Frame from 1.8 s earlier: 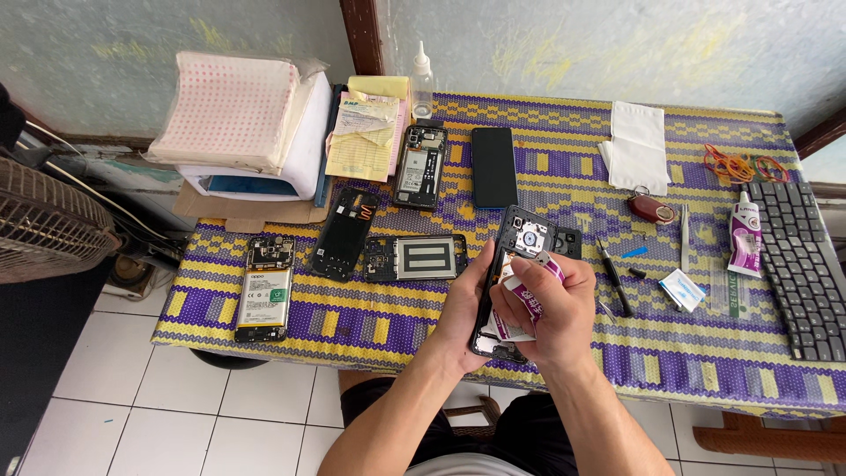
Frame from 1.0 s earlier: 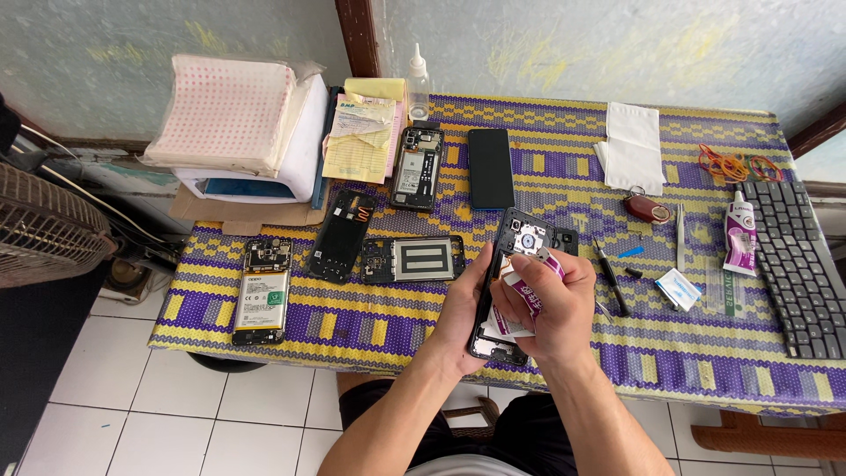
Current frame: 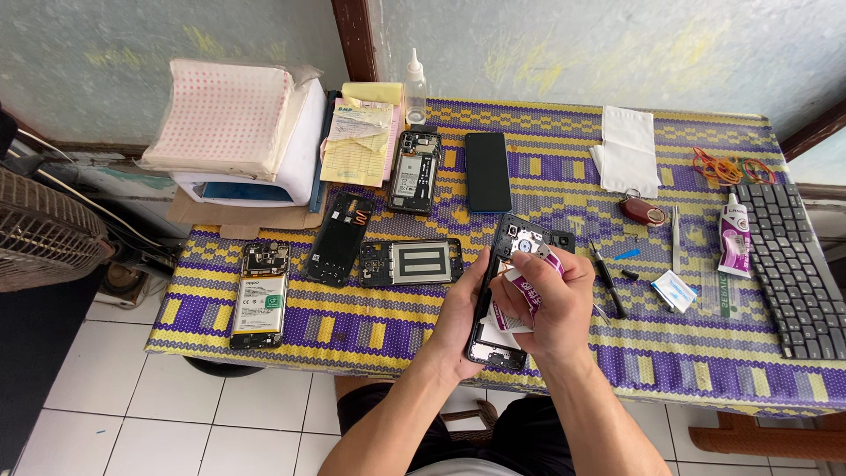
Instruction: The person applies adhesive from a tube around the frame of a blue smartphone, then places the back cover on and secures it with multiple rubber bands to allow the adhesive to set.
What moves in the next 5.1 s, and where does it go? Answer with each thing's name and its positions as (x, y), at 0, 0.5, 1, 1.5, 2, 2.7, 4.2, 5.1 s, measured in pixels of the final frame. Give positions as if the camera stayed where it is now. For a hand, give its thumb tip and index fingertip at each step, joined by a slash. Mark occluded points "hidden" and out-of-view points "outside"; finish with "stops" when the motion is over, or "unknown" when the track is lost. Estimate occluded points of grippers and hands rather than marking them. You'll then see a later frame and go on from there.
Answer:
blue smartphone body with exposed battery: (497, 294) (499, 297) (501, 301) (502, 303) (505, 303) stops
purple and white adhesive tube: (525, 290) (528, 285) (530, 281) (534, 278) (537, 275) (538, 269) (545, 257) (548, 250)
left hand: (488, 249)/(511, 301) (488, 251)/(511, 308) (490, 253)/(513, 304) (493, 258)/(512, 300) (496, 259)/(519, 289) (495, 260)/(522, 287) (496, 263)/(532, 278) (497, 264)/(533, 281)
right hand: (511, 264)/(533, 301) (514, 259)/(534, 295) (518, 254)/(538, 290) (521, 250)/(539, 286) (526, 248)/(546, 284) (526, 243)/(548, 282) (536, 229)/(556, 266) (541, 221)/(561, 261)

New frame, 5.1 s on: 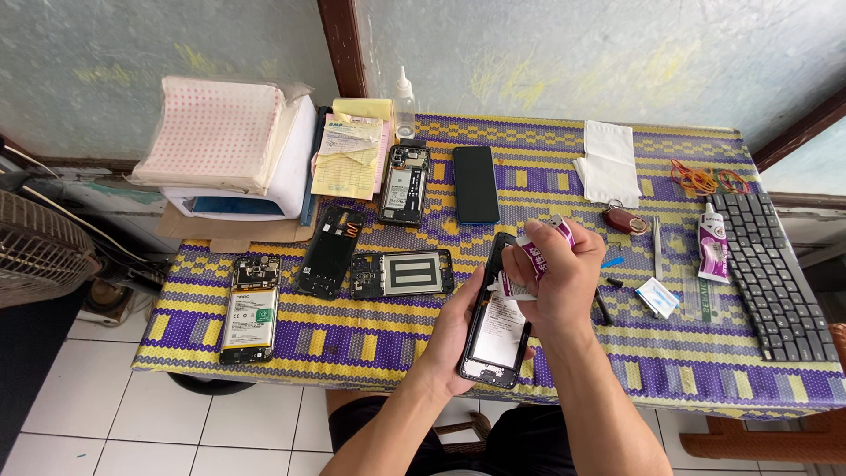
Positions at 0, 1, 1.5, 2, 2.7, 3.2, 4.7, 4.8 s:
purple and white adhesive tube: (533, 259) (537, 250) (543, 245) (545, 241) (550, 236) (551, 232) (558, 226) (559, 225)
left hand: (484, 273)/(520, 290) (486, 273)/(531, 290) (488, 272)/(529, 292) (487, 274)/(530, 294) (490, 275)/(532, 294) (489, 274)/(533, 294) (492, 278)/(545, 296) (492, 278)/(547, 297)
right hand: (525, 231)/(545, 269) (533, 221)/(562, 261) (538, 214)/(567, 256) (541, 210)/(571, 252) (545, 207)/(571, 248) (547, 205)/(574, 244) (556, 198)/(586, 237) (557, 197)/(586, 237)

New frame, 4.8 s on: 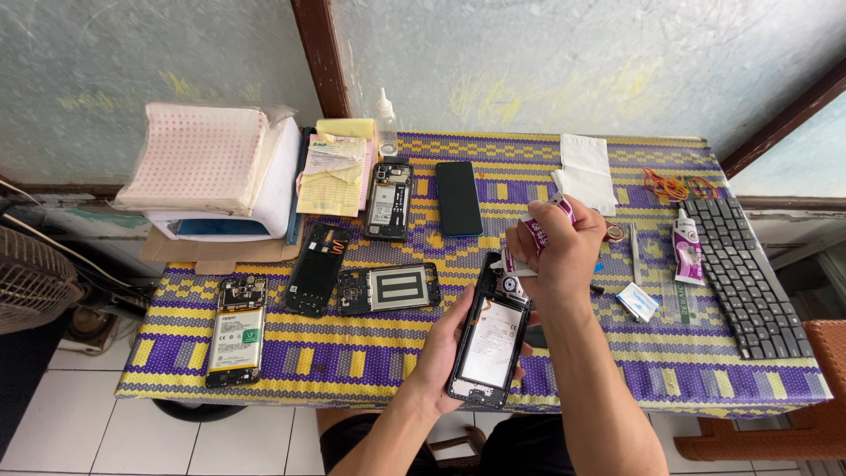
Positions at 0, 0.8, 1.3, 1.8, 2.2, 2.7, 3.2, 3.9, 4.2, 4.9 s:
purple and white adhesive tube: (534, 237) (540, 231) (544, 230) (546, 228) (547, 229) (548, 230) (550, 231) stops
right hand: (530, 210)/(559, 247) (537, 205)/(564, 242) (539, 205)/(569, 241) (543, 203)/(574, 240) (544, 204)/(573, 240) (545, 205)/(574, 241) (545, 207)/(577, 242) (549, 208)/(579, 244) stops

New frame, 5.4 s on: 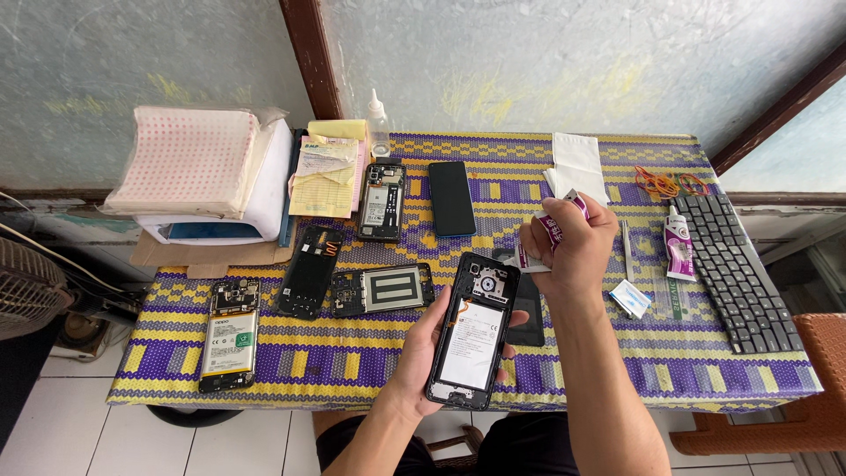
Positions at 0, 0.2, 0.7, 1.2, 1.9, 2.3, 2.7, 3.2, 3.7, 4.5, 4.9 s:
blue smartphone body with exposed battery: (472, 332) (471, 331) (472, 331) (471, 332) (469, 332) (464, 332) (435, 334) (474, 386) (455, 375) (444, 384) (437, 376)
purple and white adhesive tube: (549, 231) (550, 232) (550, 232) (552, 234) (554, 236) (569, 237) (563, 259) (519, 313) (503, 336) (498, 382) (487, 377)
small black tube cap: (593, 286) (593, 286) (593, 286) (593, 286) (593, 286) (593, 286) (593, 286) (593, 286) (593, 286) (594, 286) (568, 275)
left hand: (448, 292)/(512, 300) (448, 292)/(512, 301) (448, 292)/(512, 303) (446, 292)/(510, 302) (445, 293)/(508, 302) (439, 294)/(502, 302) (396, 310)/(465, 295) (438, 363)/(509, 374) (417, 361)/(468, 349) (407, 353)/(485, 379) (405, 339)/(495, 360)
right hand: (546, 208)/(574, 242) (546, 209)/(576, 243) (546, 209)/(576, 243) (547, 211)/(575, 244) (547, 210)/(577, 246) (582, 204)/(589, 244) (541, 273)/(562, 283) (530, 317)/(522, 295) (514, 345)/(502, 321) (593, 297)/(595, 287) (573, 292)/(568, 271)

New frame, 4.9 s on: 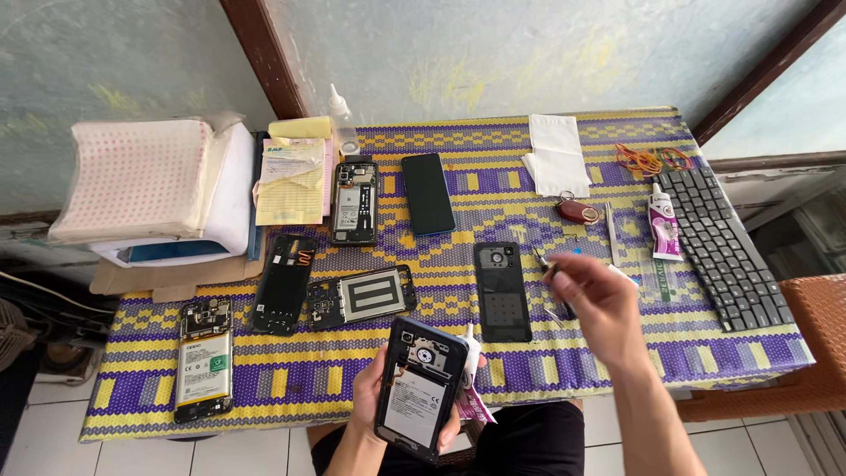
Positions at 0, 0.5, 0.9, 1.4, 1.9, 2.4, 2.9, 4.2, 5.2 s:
blue smartphone body with exposed battery: (420, 387) (424, 398) (424, 397) (425, 397) (426, 391) (421, 360) (418, 342) (424, 337) (420, 335)
purple and white adhesive tube: (472, 387) (475, 396) (476, 396) (477, 396) (480, 392) (584, 246) (626, 243) stops
small black tube cap: (550, 272) (489, 309) (489, 312) (490, 314) (478, 333) (565, 256) (615, 213) stops
blue phone back cover with black inside: (501, 291) (501, 291) (501, 291) (501, 291) (501, 291) (501, 291) (501, 291) (482, 326) (512, 322)
left hand: (384, 352)/(480, 365) (387, 361)/(471, 387) (391, 360)/(469, 393) (390, 361)/(470, 391) (392, 353)/(468, 383) (387, 324)/(462, 311) (376, 320)/(429, 289) (386, 311)/(459, 321) (381, 315)/(453, 316)
right hand: (557, 287)/(551, 266) (496, 320)/(486, 304) (495, 323)/(486, 307) (497, 324)/(487, 308) (494, 337)/(464, 323) (590, 289)/(583, 268) (543, 263)/(557, 258) (471, 333)/(467, 326) (548, 319)/(490, 308)

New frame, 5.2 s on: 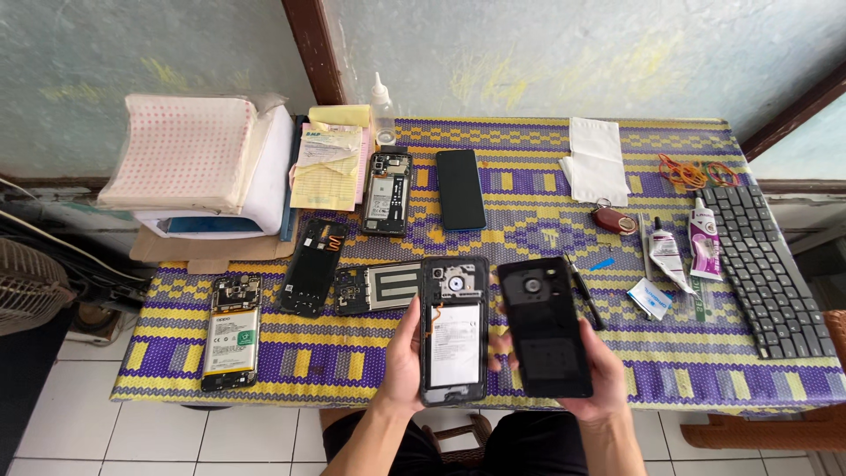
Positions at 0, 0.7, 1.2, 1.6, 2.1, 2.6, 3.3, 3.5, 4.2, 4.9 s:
blue smartphone body with exposed battery: (453, 331) (460, 324) (460, 322) (462, 322) (456, 326) (458, 326) (460, 338) (461, 338) (445, 292) (448, 275)
blue phone back cover with black inside: (545, 327) (467, 319) (464, 319) (465, 319) (458, 325) (459, 325) (460, 339) (461, 338) (445, 292) (448, 275)
left hand: (415, 306)/(488, 315) (418, 322)/(469, 296) (423, 323)/(476, 298) (424, 323)/(466, 284) (439, 307)/(434, 291) (442, 304)/(429, 292) (435, 308)/(428, 295) (436, 308)/(429, 295) (422, 245)/(420, 232) (418, 227)/(414, 209)
right hand: (585, 327)/(525, 310) (455, 356)/(458, 322) (448, 359)/(450, 320) (449, 358)/(450, 321) (448, 360)/(442, 326) (447, 362)/(458, 322) (484, 336)/(498, 303) (484, 329)/(485, 316) (496, 318)/(485, 299) (495, 325)/(489, 298)

